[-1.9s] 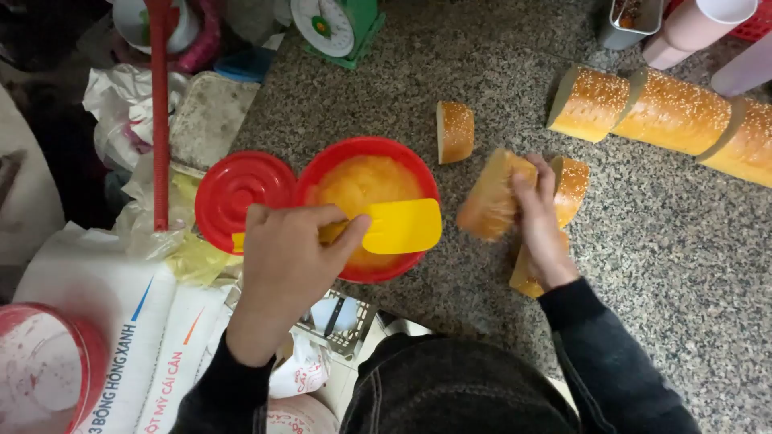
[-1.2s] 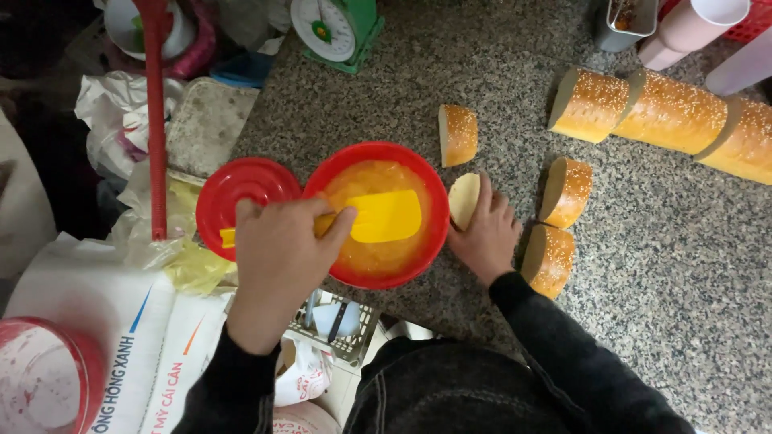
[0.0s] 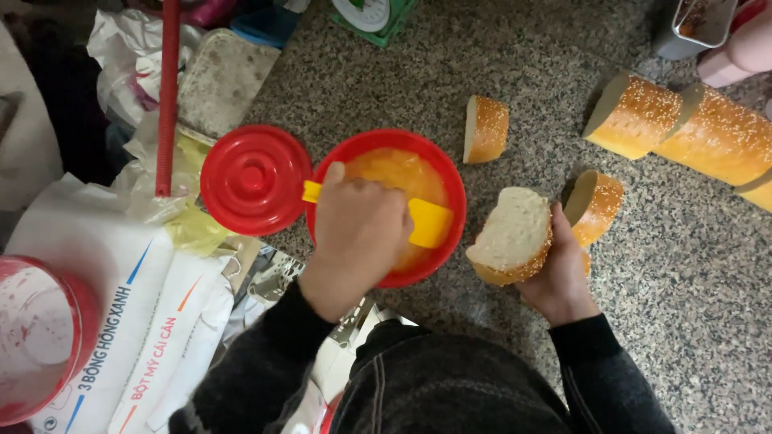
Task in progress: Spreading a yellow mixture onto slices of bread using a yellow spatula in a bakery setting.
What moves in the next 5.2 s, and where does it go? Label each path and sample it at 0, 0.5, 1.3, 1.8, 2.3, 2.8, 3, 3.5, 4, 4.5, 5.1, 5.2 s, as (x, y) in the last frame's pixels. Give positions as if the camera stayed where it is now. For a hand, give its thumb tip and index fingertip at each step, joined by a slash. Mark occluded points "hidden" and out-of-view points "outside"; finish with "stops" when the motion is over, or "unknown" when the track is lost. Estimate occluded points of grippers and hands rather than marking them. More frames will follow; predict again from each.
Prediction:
yellow spatula: (422, 222) (469, 183) (448, 205) (460, 180) (505, 226) (407, 199) (408, 224) (349, 196) (430, 215) (417, 199) (468, 258) (499, 282)
sesame bread slice: (511, 235) (510, 230) (518, 250) (527, 254) (516, 270) (523, 254) (524, 248) (517, 243) (513, 238) (524, 223) (524, 233) (509, 239)
left hand: (404, 219)/(393, 225) (448, 161)/(425, 174) (422, 195)/(404, 192) (435, 164)/(419, 162) (477, 207)/(446, 209) (390, 196)/(364, 196) (392, 215)/(379, 232) (408, 220)/(413, 230) (399, 212)/(393, 213) (395, 202)/(370, 202) (446, 244)/(408, 247) (482, 268)/(442, 258)
right hand: (556, 195)/(510, 197) (559, 184)/(514, 178) (569, 203)/(529, 200) (579, 203)/(508, 196) (556, 214)/(518, 211) (567, 206)/(522, 205) (564, 211)/(525, 212) (562, 207)/(515, 211) (566, 207)/(517, 207) (581, 195)/(532, 190) (567, 194)/(523, 193) (547, 195)/(493, 201)

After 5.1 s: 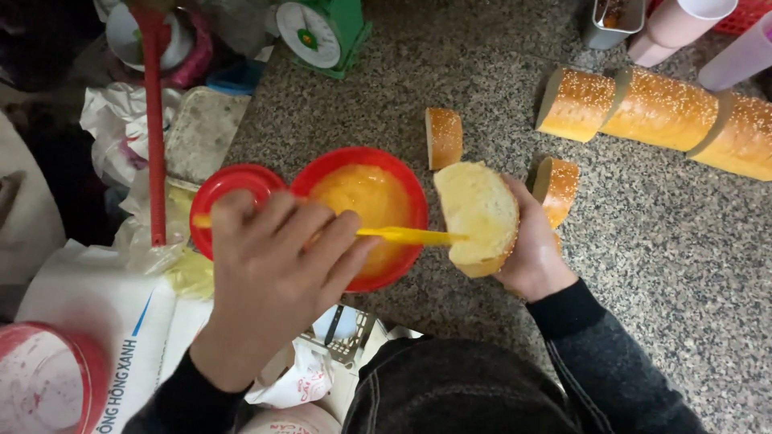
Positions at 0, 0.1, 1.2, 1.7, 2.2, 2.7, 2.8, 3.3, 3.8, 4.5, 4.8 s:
yellow spatula: (401, 235) (430, 251) (406, 253) (428, 272) (422, 261) (416, 257) (419, 256) (415, 251) (414, 248) (382, 213) (367, 197)
sesame bread slice: (478, 218) (466, 224) (495, 232) (501, 230) (525, 229) (601, 209) (585, 211) (566, 208) (566, 206) (588, 200) (588, 200)
sesame bread slice: (564, 102) (564, 102) (564, 102) (564, 102) (564, 102) (564, 102) (564, 102) (564, 102) (564, 102) (560, 90) (525, 83)
left hand: (379, 226)/(346, 233) (413, 242)/(377, 239) (386, 246)/(368, 244) (407, 265)/(382, 270) (400, 253)/(375, 262) (399, 253)/(373, 253) (400, 253)/(376, 255) (396, 250)/(376, 247) (395, 247)/(375, 242) (358, 228)/(347, 218) (341, 212)/(332, 200)
right hand: (507, 176)/(470, 182) (489, 179)/(446, 194) (516, 183)/(470, 201) (525, 186)/(491, 195) (567, 188)/(512, 183) (647, 178)/(633, 182) (629, 182)/(614, 186) (603, 173)/(593, 173) (604, 169)/(600, 166) (540, 102)/(569, 101) (515, 91)/(561, 78)

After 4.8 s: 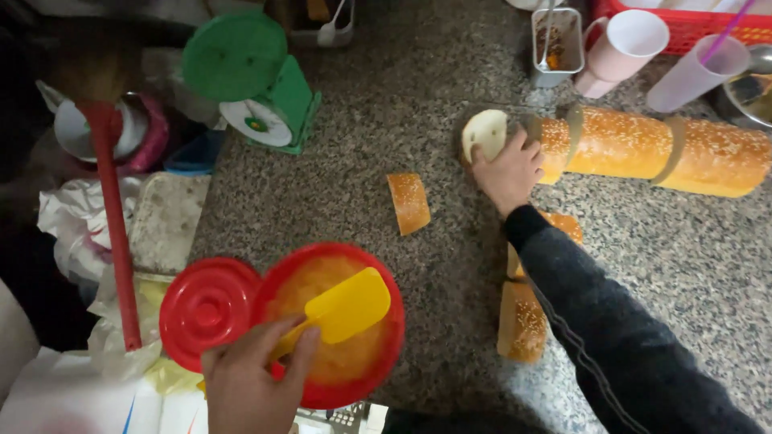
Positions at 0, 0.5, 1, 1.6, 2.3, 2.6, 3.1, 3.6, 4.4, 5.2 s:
yellow spatula: (339, 310) (310, 304) (241, 354) (267, 296) (372, 320) (367, 320) (355, 328) (380, 341) (406, 385) (349, 368)
sesame bread slice: (485, 135) (485, 130) (460, 226) (465, 328) (457, 313) (461, 315) (461, 308) (443, 324) (466, 368) (479, 334)
left hand: (313, 335)/(302, 320) (289, 338)/(277, 321) (238, 385)/(257, 381) (258, 322)/(248, 333) (342, 325)/(345, 337) (346, 328)/(339, 330) (325, 337)/(323, 328) (344, 358)/(342, 346) (382, 368)/(341, 377) (322, 368)/(308, 374)
right hand: (476, 148)/(519, 128) (455, 141)/(517, 114) (484, 197)/(439, 194) (469, 288)/(431, 293) (469, 275)/(440, 281) (474, 274)/(441, 283) (478, 269)/(445, 272) (466, 277)/(423, 283) (461, 300)/(425, 314) (490, 285)/(439, 283)

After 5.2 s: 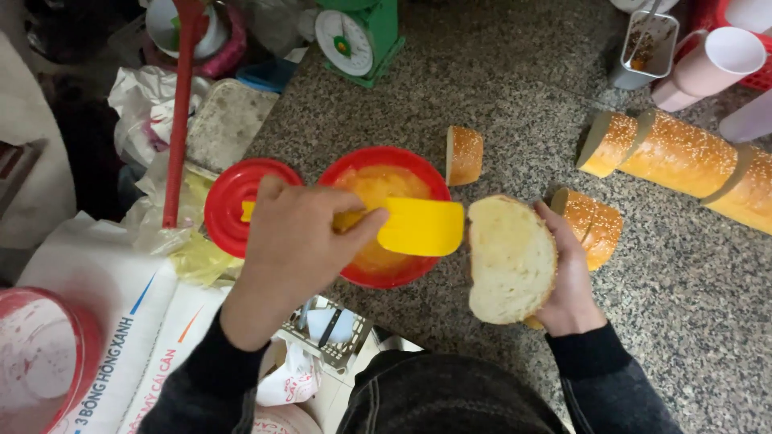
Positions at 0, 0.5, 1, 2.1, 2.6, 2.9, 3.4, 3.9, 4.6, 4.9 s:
yellow spatula: (408, 225) (438, 240) (386, 194) (411, 221) (455, 211) (432, 243) (512, 237) (511, 225) (434, 226) (420, 251)
sesame bread slice: (511, 259) (515, 262) (503, 257) (503, 244) (497, 227) (516, 227) (506, 284) (496, 284) (527, 259) (535, 247)
left hand: (389, 213)/(368, 226) (418, 227)/(404, 232) (363, 183)/(350, 188) (398, 214)/(384, 221) (424, 204)/(420, 201) (390, 239)/(403, 233) (503, 223)/(462, 204) (455, 208)/(479, 196) (414, 215)/(384, 227) (405, 239)/(381, 251)
right hand: (543, 204)/(491, 201) (543, 205)/(499, 213) (532, 210)/(489, 214) (548, 215)/(511, 222) (541, 192)/(492, 189) (553, 200)/(505, 195) (509, 217)/(474, 223) (504, 247)/(484, 232) (552, 204)/(502, 215) (571, 198)/(515, 206)

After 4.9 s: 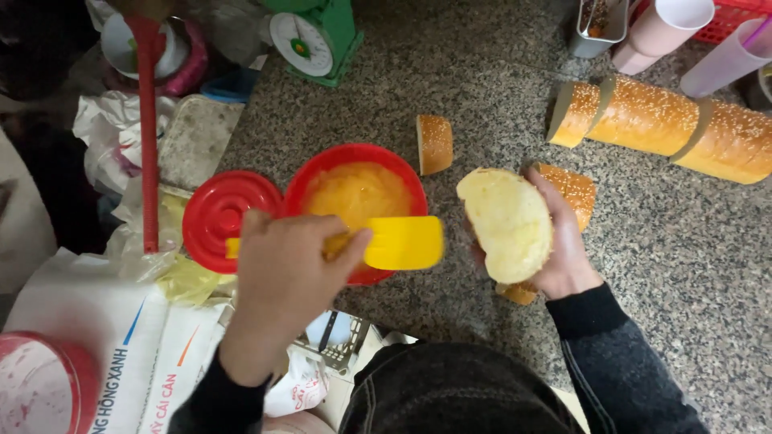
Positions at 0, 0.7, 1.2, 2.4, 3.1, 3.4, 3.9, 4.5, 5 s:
yellow spatula: (391, 242) (349, 243) (353, 224) (378, 212) (404, 226) (399, 211) (417, 213) (411, 209) (384, 218)
sesame bread slice: (507, 224) (455, 206) (452, 192) (476, 222) (483, 221) (468, 237) (478, 239) (479, 241) (487, 233)
left hand: (374, 233)/(353, 248) (330, 243)/(315, 250) (335, 220)/(316, 226) (359, 208)/(348, 213) (368, 228)/(365, 217) (376, 203)/(360, 209) (394, 205)/(374, 220) (385, 203)/(371, 212) (357, 218)/(354, 228)
right hand: (534, 171)/(484, 186) (447, 238)/(492, 191) (431, 214)/(469, 165) (511, 183)/(473, 190) (523, 181)/(473, 181) (501, 188)/(471, 187) (512, 189)/(477, 201) (508, 188)/(469, 195) (516, 195)/(481, 199)

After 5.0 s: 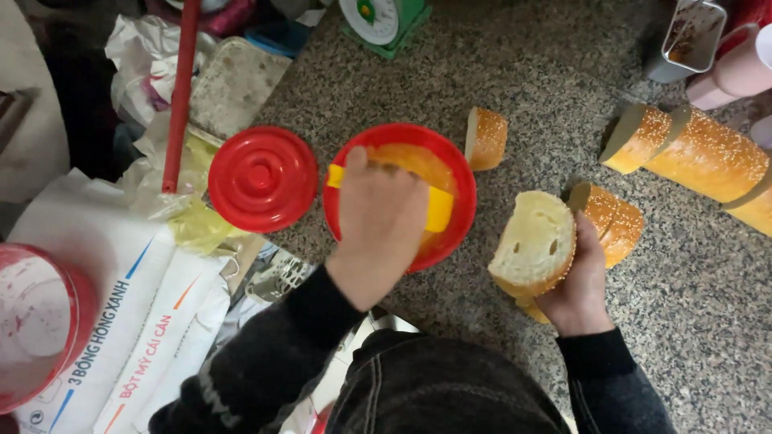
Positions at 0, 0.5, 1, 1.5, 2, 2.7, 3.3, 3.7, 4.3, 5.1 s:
yellow spatula: (437, 209) (446, 209) (440, 195) (475, 234) (547, 229) (505, 269) (468, 233) (486, 233) (474, 228) (431, 177)
sesame bread slice: (533, 244) (529, 241) (530, 224) (549, 216) (524, 270) (552, 245) (646, 301) (590, 307) (583, 304) (583, 304)
sesame bread slice: (637, 137) (637, 137) (637, 137) (637, 137) (637, 137) (637, 137) (637, 137) (637, 137) (637, 137) (602, 113)
left hand: (410, 203)/(403, 213) (415, 206)/(420, 213) (415, 195)/(399, 193) (444, 239)/(441, 227) (541, 211)/(497, 192) (483, 255)/(448, 261) (448, 226)/(411, 239) (469, 228)/(440, 230) (458, 224)/(431, 221) (406, 176)/(389, 181)
right hand: (577, 212)/(533, 208) (573, 212)/(533, 207) (593, 197)/(540, 191) (595, 191)/(540, 184) (536, 207)/(498, 214) (581, 200)/(540, 198) (696, 285)/(675, 274) (620, 285)/(608, 280) (661, 273)/(651, 273) (592, 119)/(630, 120)

